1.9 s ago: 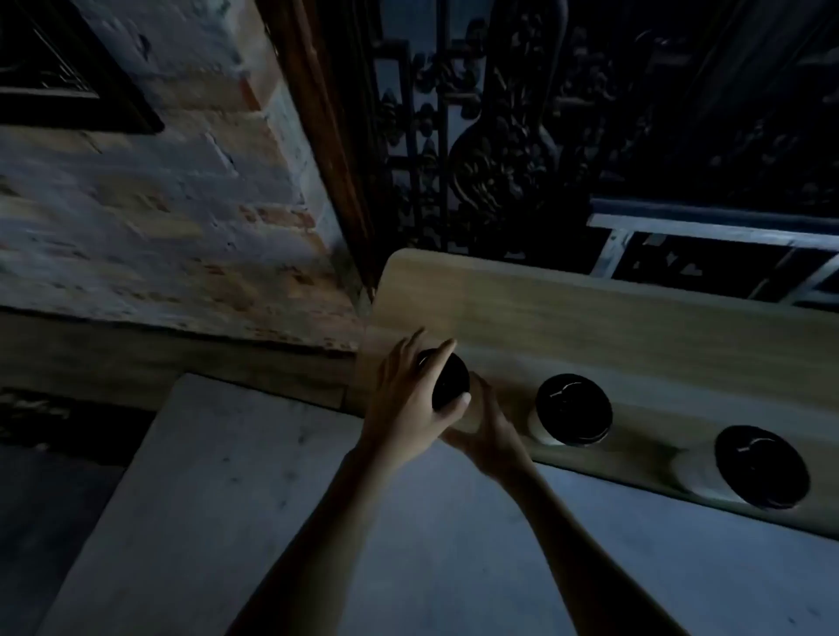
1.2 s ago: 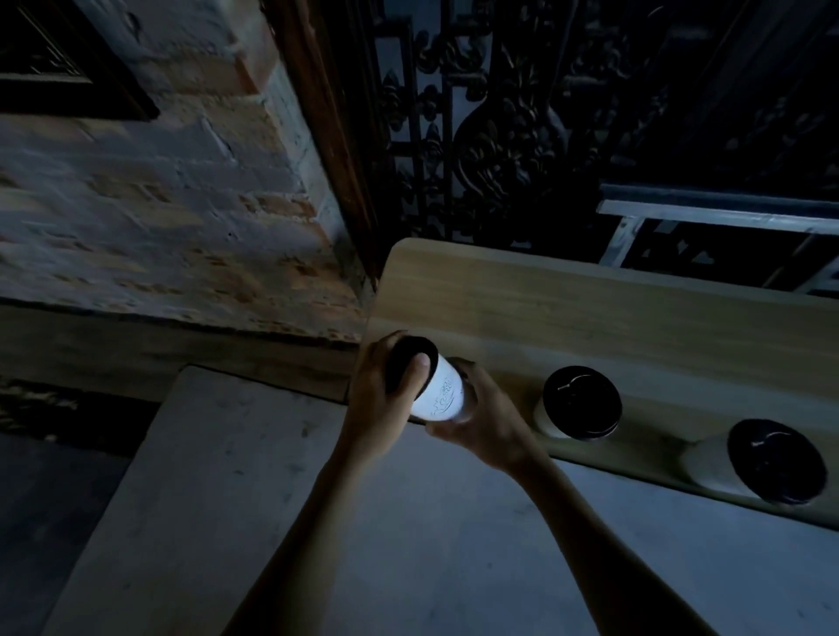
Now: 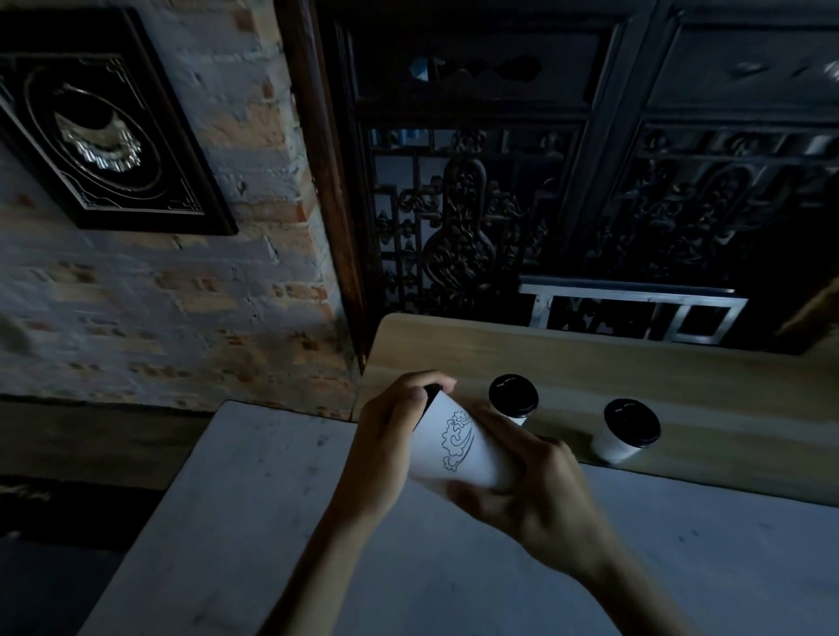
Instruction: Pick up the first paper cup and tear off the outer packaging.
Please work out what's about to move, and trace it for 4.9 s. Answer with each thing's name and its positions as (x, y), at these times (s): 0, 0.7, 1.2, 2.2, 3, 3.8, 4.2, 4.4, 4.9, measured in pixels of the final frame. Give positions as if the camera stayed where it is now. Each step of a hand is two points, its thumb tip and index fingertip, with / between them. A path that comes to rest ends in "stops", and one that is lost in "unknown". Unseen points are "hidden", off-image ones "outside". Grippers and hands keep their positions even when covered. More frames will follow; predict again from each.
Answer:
white paper cup with black lid: (459, 449) (482, 478) (486, 471) (489, 479) (477, 461) (491, 484) (495, 442) (532, 424) (543, 427)
left hand: (417, 387)/(454, 384) (446, 399)/(483, 387) (457, 389)/(491, 382) (458, 384)/(485, 380) (454, 388)/(479, 386) (451, 407)/(474, 384) (427, 393)/(466, 399) (458, 397)/(514, 405) (477, 411)/(546, 423)
right hand: (449, 489)/(459, 403) (459, 520)/(468, 426) (452, 494)/(475, 416) (472, 452)/(469, 424) (445, 505)/(475, 403) (471, 486)/(478, 427) (536, 483)/(515, 406) (533, 444)/(545, 360) (537, 408)/(513, 365)

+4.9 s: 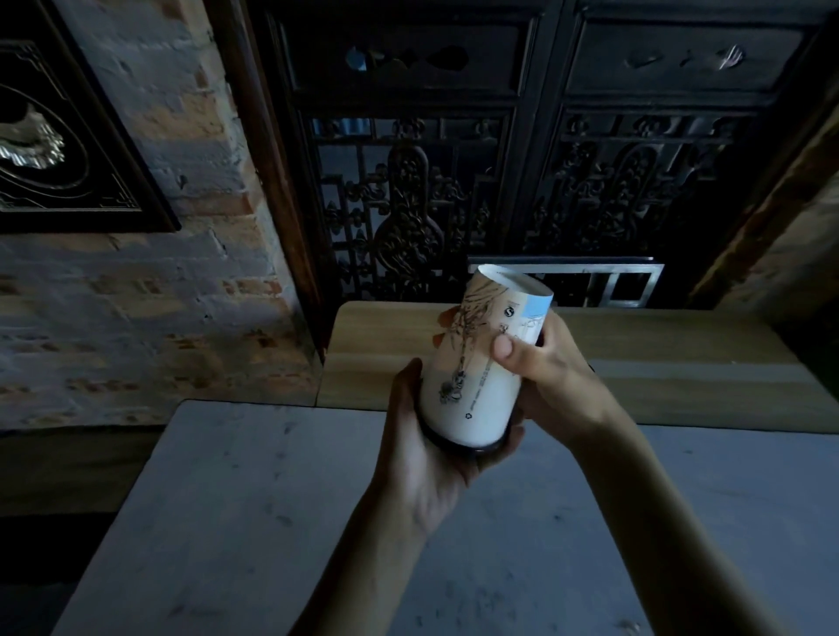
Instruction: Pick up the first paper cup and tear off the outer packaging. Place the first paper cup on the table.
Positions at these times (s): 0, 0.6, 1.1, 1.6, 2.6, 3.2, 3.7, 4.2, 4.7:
white paper cup with black lid: (484, 361) (497, 359) (499, 362) (498, 357) (447, 370) (382, 433) (339, 488) (338, 500) (339, 505)
left hand: (429, 357)/(489, 363) (444, 359)/(502, 378) (447, 362)/(509, 384) (450, 367)/(481, 369) (417, 377)/(417, 371) (345, 426)/(358, 410) (310, 482)/(315, 475) (312, 496)/(315, 487) (298, 491)/(301, 489)
right hand: (472, 332)/(455, 311) (500, 325)/(466, 310) (503, 326)/(469, 311) (493, 314)/(484, 320) (448, 380)/(475, 316) (401, 413)/(389, 406) (359, 465)/(352, 471) (357, 479)/(353, 486) (367, 458)/(369, 465)

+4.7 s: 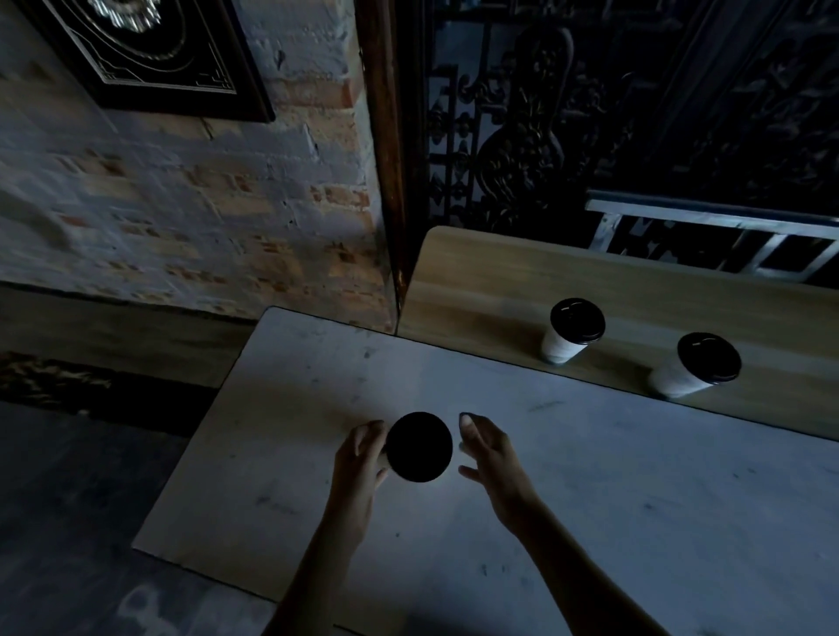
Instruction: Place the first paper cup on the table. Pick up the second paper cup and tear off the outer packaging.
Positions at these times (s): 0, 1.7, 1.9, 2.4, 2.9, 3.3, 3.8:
white paper cup with black lid: (419, 447) (447, 489) (449, 493) (435, 438) (410, 439) (405, 446) (406, 445)
left hand: (380, 426)/(382, 423) (466, 451)/(455, 431) (465, 455)/(456, 443) (419, 410)/(425, 398) (382, 423)/(392, 404) (372, 435)/(385, 415) (377, 399)/(379, 380)
right hand: (460, 411)/(454, 414) (497, 445)/(500, 442) (484, 472)/(487, 469) (462, 450)/(455, 433) (436, 439)/(436, 421) (431, 446)/(425, 433) (469, 425)/(470, 412)

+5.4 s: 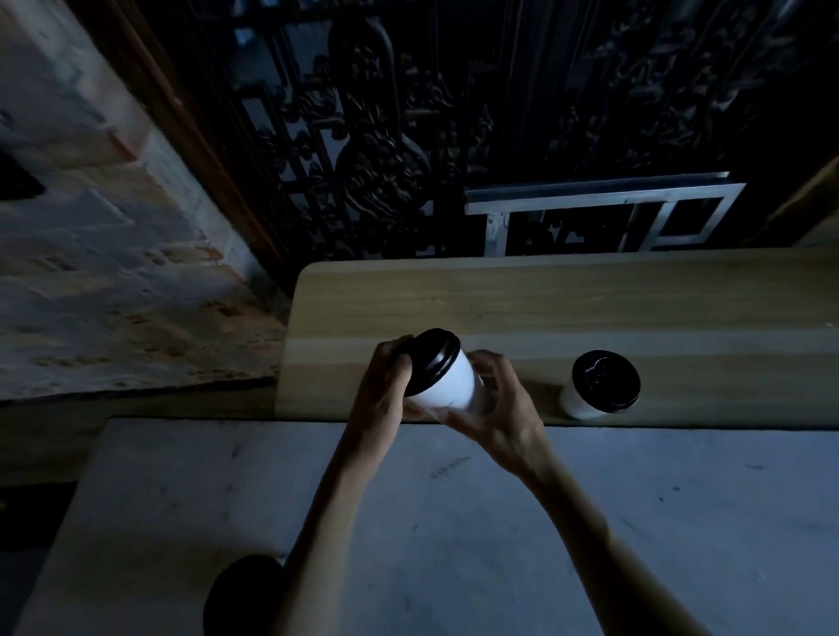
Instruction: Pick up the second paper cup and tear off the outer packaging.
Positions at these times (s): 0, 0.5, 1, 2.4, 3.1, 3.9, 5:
white paper cup with black lid: (442, 374) (424, 516) (426, 617) outside outside outside outside
left hand: (407, 356)/(419, 345) (354, 441)/(395, 397) (337, 530)/(392, 459) (404, 570)/(453, 513) (411, 581)/(472, 526) (375, 565)/(448, 496) (370, 592)/(437, 505)
right hand: (438, 412)/(464, 358) (407, 521)/(420, 429) outside/(450, 507) outside/(444, 549) outside/(459, 591) outside outside

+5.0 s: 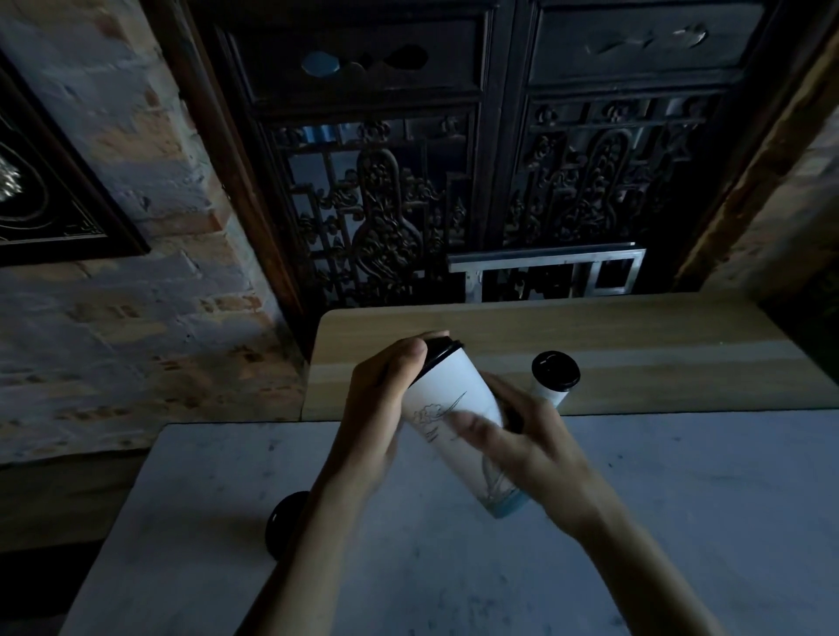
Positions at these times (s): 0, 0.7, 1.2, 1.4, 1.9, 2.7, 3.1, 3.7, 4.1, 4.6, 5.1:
white paper cup with black lid: (464, 426) (473, 428) (513, 396) (515, 391) (517, 385) (514, 379) (518, 392) (510, 387) (504, 389) (507, 389) (506, 401)
left hand: (420, 342)/(443, 334) (417, 357)/(440, 345) (456, 385)/(518, 409) (450, 382)/(515, 398) (449, 374)/(521, 397) (446, 371)/(511, 382) (455, 377)/(526, 409) (449, 373)/(519, 401) (446, 375)/(513, 398) (449, 380)/(504, 398) (444, 394)/(473, 385)
right hand: (456, 415)/(442, 383) (497, 398)/(475, 377) (519, 380)/(506, 321) (519, 355)/(507, 327) (509, 374)/(496, 325) (507, 360)/(496, 329) (523, 356)/(497, 312) (517, 360)/(498, 317) (521, 356)/(513, 304) (530, 352)/(523, 316) (527, 355)/(526, 343)

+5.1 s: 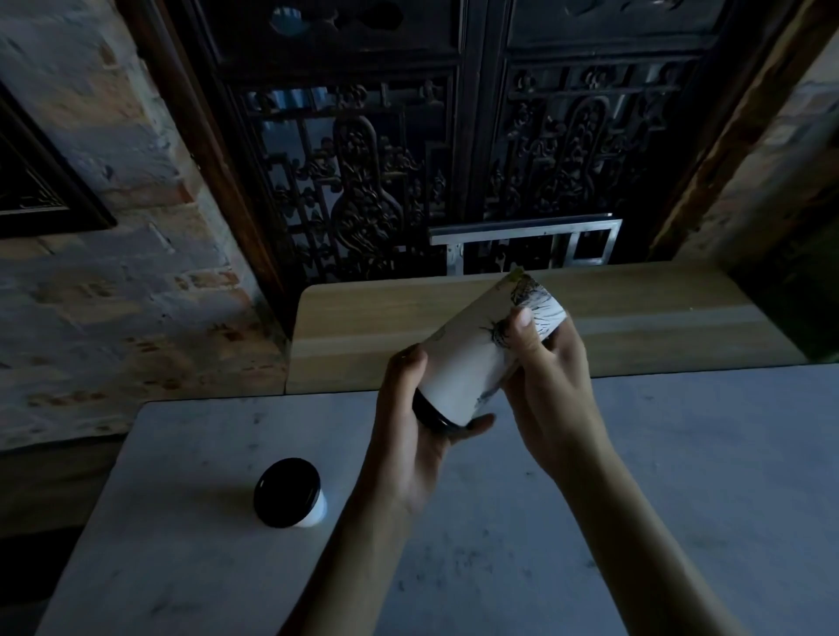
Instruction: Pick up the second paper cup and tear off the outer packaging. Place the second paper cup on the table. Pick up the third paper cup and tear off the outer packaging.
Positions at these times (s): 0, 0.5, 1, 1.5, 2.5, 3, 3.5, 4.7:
white paper cup with black lid: (485, 351) (459, 361) (423, 458) (404, 490) (414, 479) stops
white paper cup with black lid: hidden (532, 346) (532, 346) (532, 346) (532, 346) (532, 346) (533, 342) (559, 382)
left hand: (425, 348)/(454, 342) (402, 361)/(429, 350) (386, 455)/(398, 435) (379, 488)/(385, 478) (425, 424)/(410, 403) (525, 367)/(513, 342) (552, 347)/(533, 313) unknown
right hand: (504, 305)/(505, 299) (433, 400)/(449, 348) (453, 436)/(435, 439) (430, 468)/(417, 480) (491, 446)/(483, 445) (562, 409)/(568, 400) (537, 377)/(555, 354) (573, 400)/(559, 349)

